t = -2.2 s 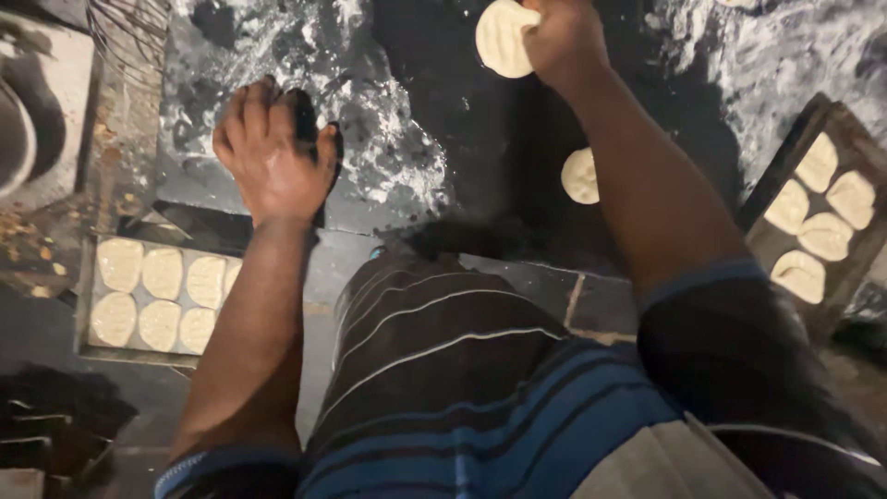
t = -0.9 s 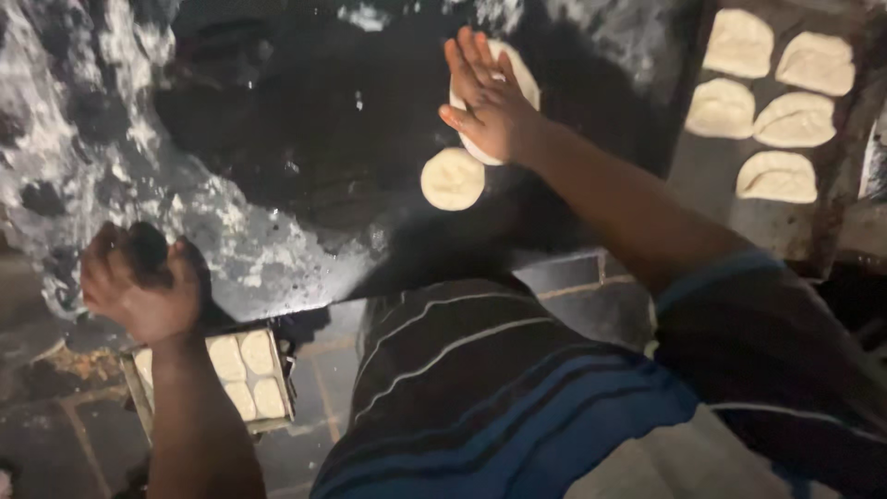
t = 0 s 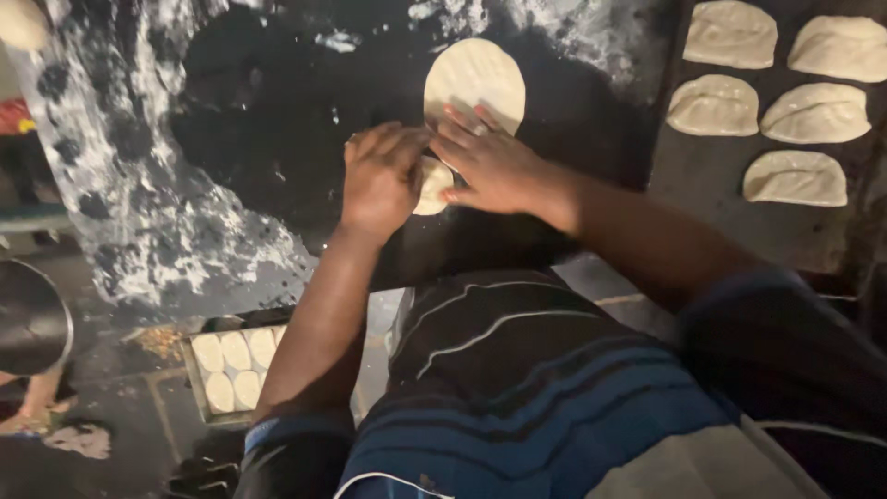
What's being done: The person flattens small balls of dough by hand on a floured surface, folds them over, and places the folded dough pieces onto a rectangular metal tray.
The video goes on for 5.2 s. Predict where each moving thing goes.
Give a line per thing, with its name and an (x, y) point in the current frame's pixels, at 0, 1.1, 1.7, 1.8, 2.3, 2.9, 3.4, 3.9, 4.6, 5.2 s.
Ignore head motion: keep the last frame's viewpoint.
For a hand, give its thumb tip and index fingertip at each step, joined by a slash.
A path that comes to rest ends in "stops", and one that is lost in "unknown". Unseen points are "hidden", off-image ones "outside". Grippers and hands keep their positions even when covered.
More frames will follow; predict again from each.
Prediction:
pale dough piece: (475, 94) (484, 101) (526, 145) (590, 168) (679, 193) stops
pale dough piece: (431, 186) (431, 186) (431, 186) (431, 186) (431, 186) (417, 210) (407, 229) (409, 216) (396, 210) (379, 210)
left hand: (417, 164)/(425, 144) (462, 102)/(446, 68) (515, 135)/(520, 103) (576, 159)/(593, 114) (570, 155)/(578, 123) (270, 356)/(239, 345) (350, 498)/outside (317, 411)/(297, 391) (381, 296)/(386, 272) (393, 279)/(349, 226)
right hand: (444, 205)/(433, 143) (508, 117)/(520, 90) (586, 169)/(590, 150) (656, 189)/(664, 173) (761, 193)/(786, 174) (305, 205)/(291, 141) (292, 239)/(263, 175) (371, 291)/(348, 230) (434, 273)/(419, 258) (394, 272)/(378, 211)

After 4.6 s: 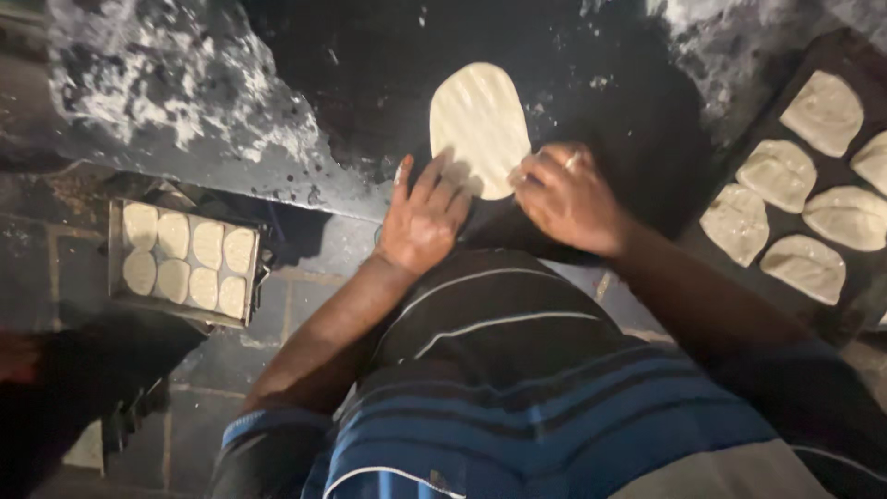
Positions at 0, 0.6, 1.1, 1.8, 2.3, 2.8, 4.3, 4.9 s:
pale dough piece: (480, 130) (468, 123) (470, 126) (632, 225) (841, 395) (853, 337) stops
left hand: (458, 208)/(470, 185) (474, 195)/(453, 123) (448, 143)/(439, 121) (620, 213)/(639, 174) (859, 376)/(859, 348) (680, 225)/(677, 182) (275, 171)/(208, 140) (288, 178)/(226, 150)
right hand: (514, 203)/(506, 182) (475, 189)/(482, 119) (496, 117)/(496, 97) (730, 274)/(739, 255) outside (866, 393)/outside outside (389, 54)/outside

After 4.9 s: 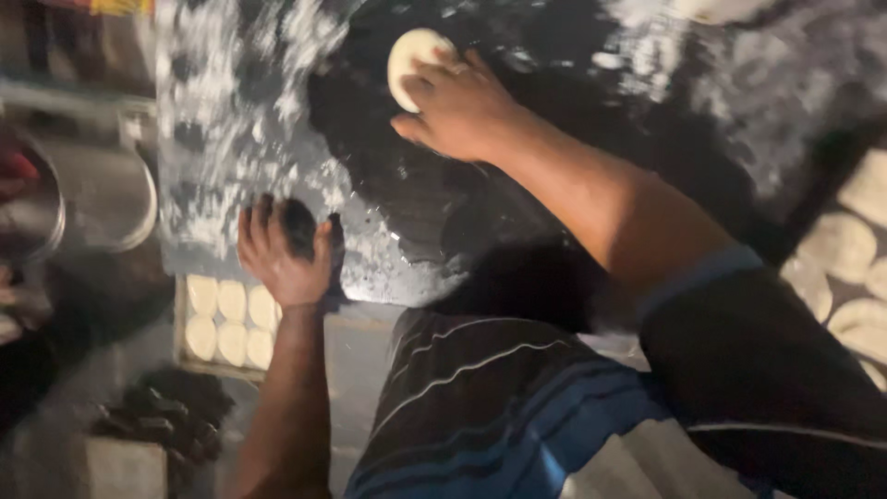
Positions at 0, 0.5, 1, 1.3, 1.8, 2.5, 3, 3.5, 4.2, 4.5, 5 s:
pale dough piece: (421, 69) (555, 225) (555, 216) (567, 208) (529, 197) (562, 179) (552, 189) (552, 187) (570, 196) (564, 186) (675, 306)
left hand: (327, 221)/(279, 201) (323, 226)/(287, 205) (328, 225)/(301, 201) (324, 225)/(299, 203) (320, 223)/(296, 207) (332, 211)/(309, 194) (419, 245)/(409, 213) (534, 242)/(539, 233) (576, 223)/(588, 173) (562, 170)/(569, 166) (693, 295)/(712, 278)
right hand: (410, 129)/(410, 79) (526, 278)/(531, 247) (518, 162)/(553, 110) (482, 162)/(512, 116) (501, 183)/(540, 138) (492, 216)/(525, 161) (518, 265)/(548, 199) (570, 248)/(574, 248) (579, 236)/(589, 203) (605, 194)/(607, 182) (754, 346)/(767, 332)

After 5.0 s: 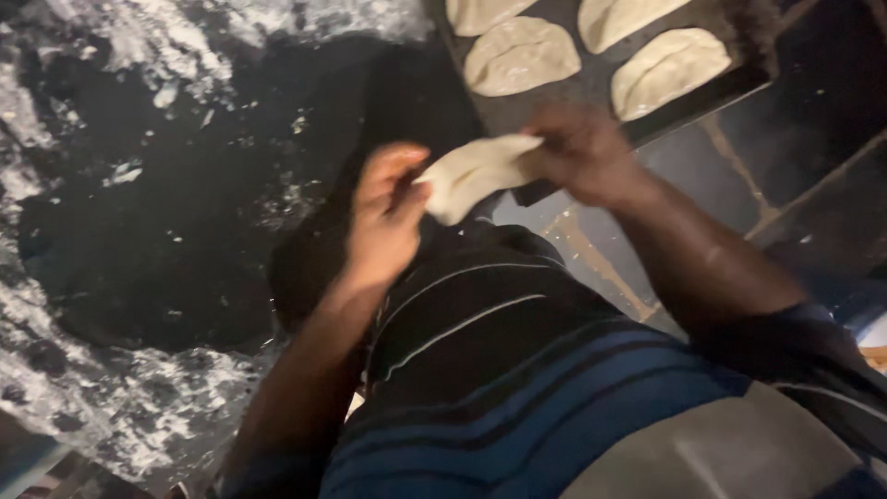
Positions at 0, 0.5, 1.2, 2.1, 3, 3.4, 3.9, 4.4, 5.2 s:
pale dough piece: (475, 172) (548, 116) (551, 127) stops
left hand: (428, 186)/(419, 157) (445, 189)/(424, 147) (330, 337)/(311, 320) (314, 337)/(298, 320) (313, 337)/(294, 319) (325, 328)/(309, 311) (318, 328)/(302, 313) (318, 326)/(302, 310) (331, 340)/(315, 323)
right hand: (523, 160)/(522, 134) (545, 120)/(557, 49) (432, 19)/outside (444, 25)/outside outside outside (575, 17)/outside (556, 7)/outside (454, 90)/outside

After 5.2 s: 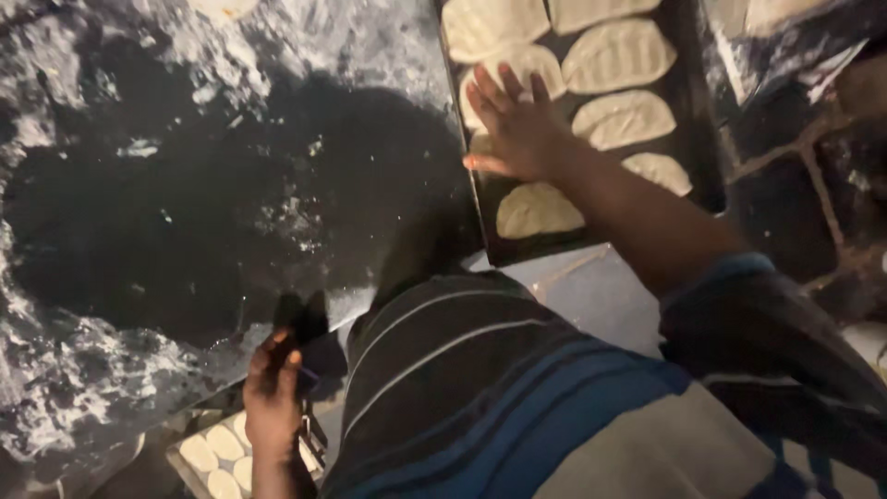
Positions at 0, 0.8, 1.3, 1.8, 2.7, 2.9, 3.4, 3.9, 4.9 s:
dark rectangular metal tray: (571, 97) (571, 97) (571, 97) (571, 97) (571, 97) (571, 97) (571, 97) (582, 126) (572, 53)
left hand: (298, 359)/(287, 338) (300, 353)/(290, 332) (298, 359)/(289, 338) (299, 362)/(289, 344) (292, 360)/(280, 340) (293, 356)/(284, 338) (297, 356)/(286, 340) (307, 342)/(297, 329) (310, 356)/(299, 337)
right hand: (473, 159)/(479, 80) (486, 234)/(481, 158) (536, 228)/(541, 150) (511, 266)/(508, 187) (593, 177)/(625, 100) (592, 174)/(615, 104) (589, 189)/(628, 129) (618, 216)/(654, 201) unknown

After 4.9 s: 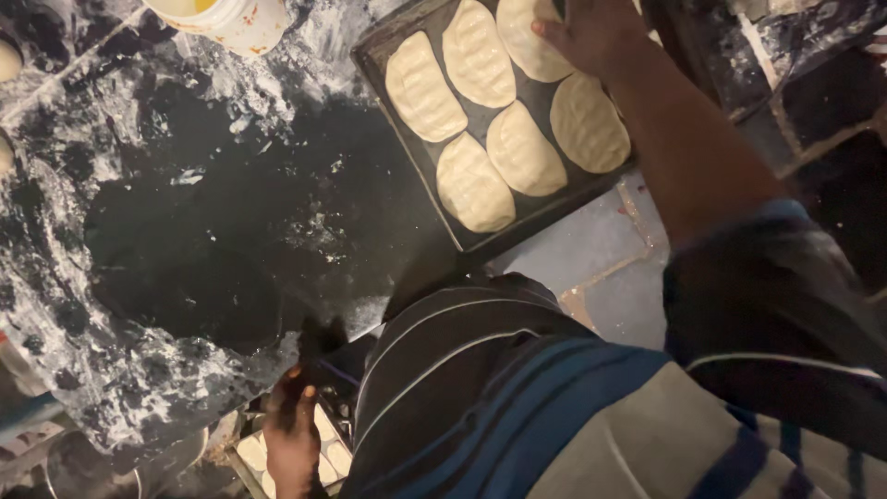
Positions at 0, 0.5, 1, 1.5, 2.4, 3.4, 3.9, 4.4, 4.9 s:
left hand: (307, 390)/(298, 371) (314, 387)/(299, 366) (301, 378)/(290, 357) (309, 381)/(298, 361) (307, 374)/(296, 351) (287, 371)/(279, 348) (275, 388)/(265, 365) (286, 396)/(274, 375) (296, 403)/(283, 383)

